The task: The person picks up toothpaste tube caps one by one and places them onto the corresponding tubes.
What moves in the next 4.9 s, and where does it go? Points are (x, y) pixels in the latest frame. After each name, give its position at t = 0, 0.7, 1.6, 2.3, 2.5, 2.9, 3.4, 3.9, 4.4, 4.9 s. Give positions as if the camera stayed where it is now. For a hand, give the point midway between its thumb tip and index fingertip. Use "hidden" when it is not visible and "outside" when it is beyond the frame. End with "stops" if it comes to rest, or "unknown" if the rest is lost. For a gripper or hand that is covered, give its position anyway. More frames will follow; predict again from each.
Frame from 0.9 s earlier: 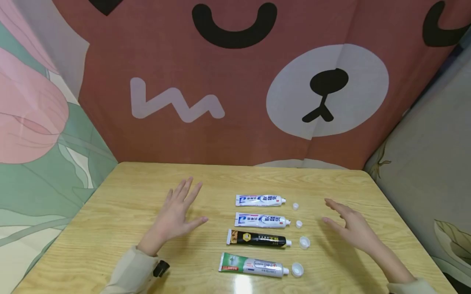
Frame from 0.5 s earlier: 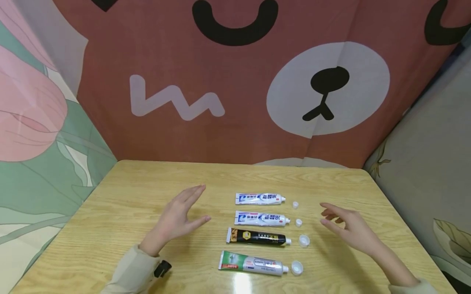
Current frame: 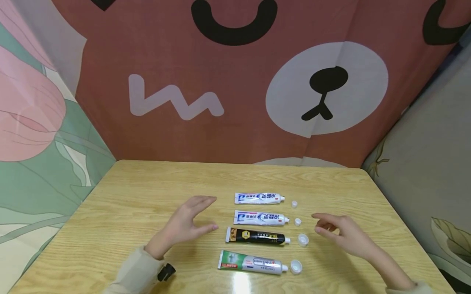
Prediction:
left hand: (219, 213) (229, 226) (241, 242) (248, 252) (249, 253) (250, 258) (246, 265) (249, 268) (248, 269) (249, 264)
right hand: (316, 224) (310, 235) (304, 250) (301, 266) (300, 267) (297, 268) (295, 270) (294, 272) (296, 268) (297, 266)

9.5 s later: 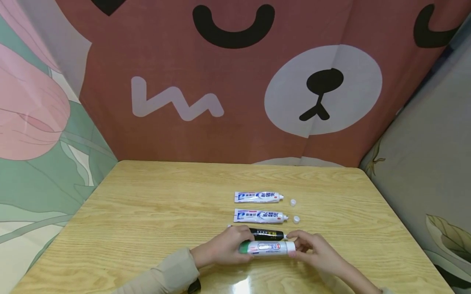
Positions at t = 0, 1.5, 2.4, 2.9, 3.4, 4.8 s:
large white cap: (291, 247) (291, 248) (291, 248) (290, 248) (289, 253) (291, 257)
left hand: (257, 252) (257, 251) (256, 252) (256, 251) (255, 256) (253, 235)
right hand: (290, 249) (292, 251) (291, 252) (291, 252) (291, 257) (303, 239)

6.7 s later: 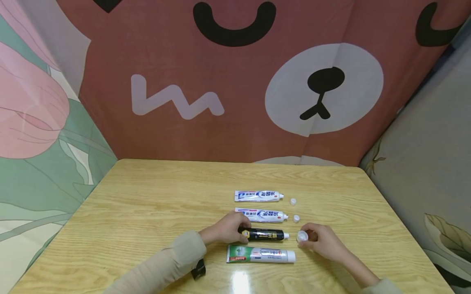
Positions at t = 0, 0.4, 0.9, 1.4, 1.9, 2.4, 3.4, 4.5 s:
right hand: (301, 240) (300, 239) (301, 239) (299, 236) (297, 234) (294, 232) (297, 232) (301, 232)

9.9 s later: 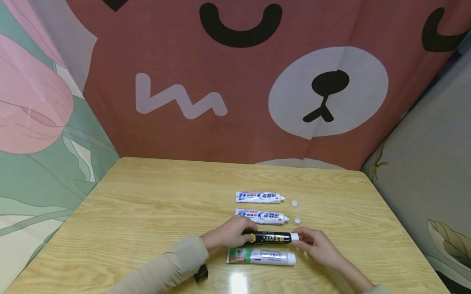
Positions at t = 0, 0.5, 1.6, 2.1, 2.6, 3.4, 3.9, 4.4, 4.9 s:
left hand: (259, 237) (257, 238) (245, 215) (242, 207) (248, 197) (253, 191) (255, 193) (254, 199) (255, 198)
right hand: (294, 241) (293, 240) (293, 222) (293, 208) (296, 195) (294, 201) stops

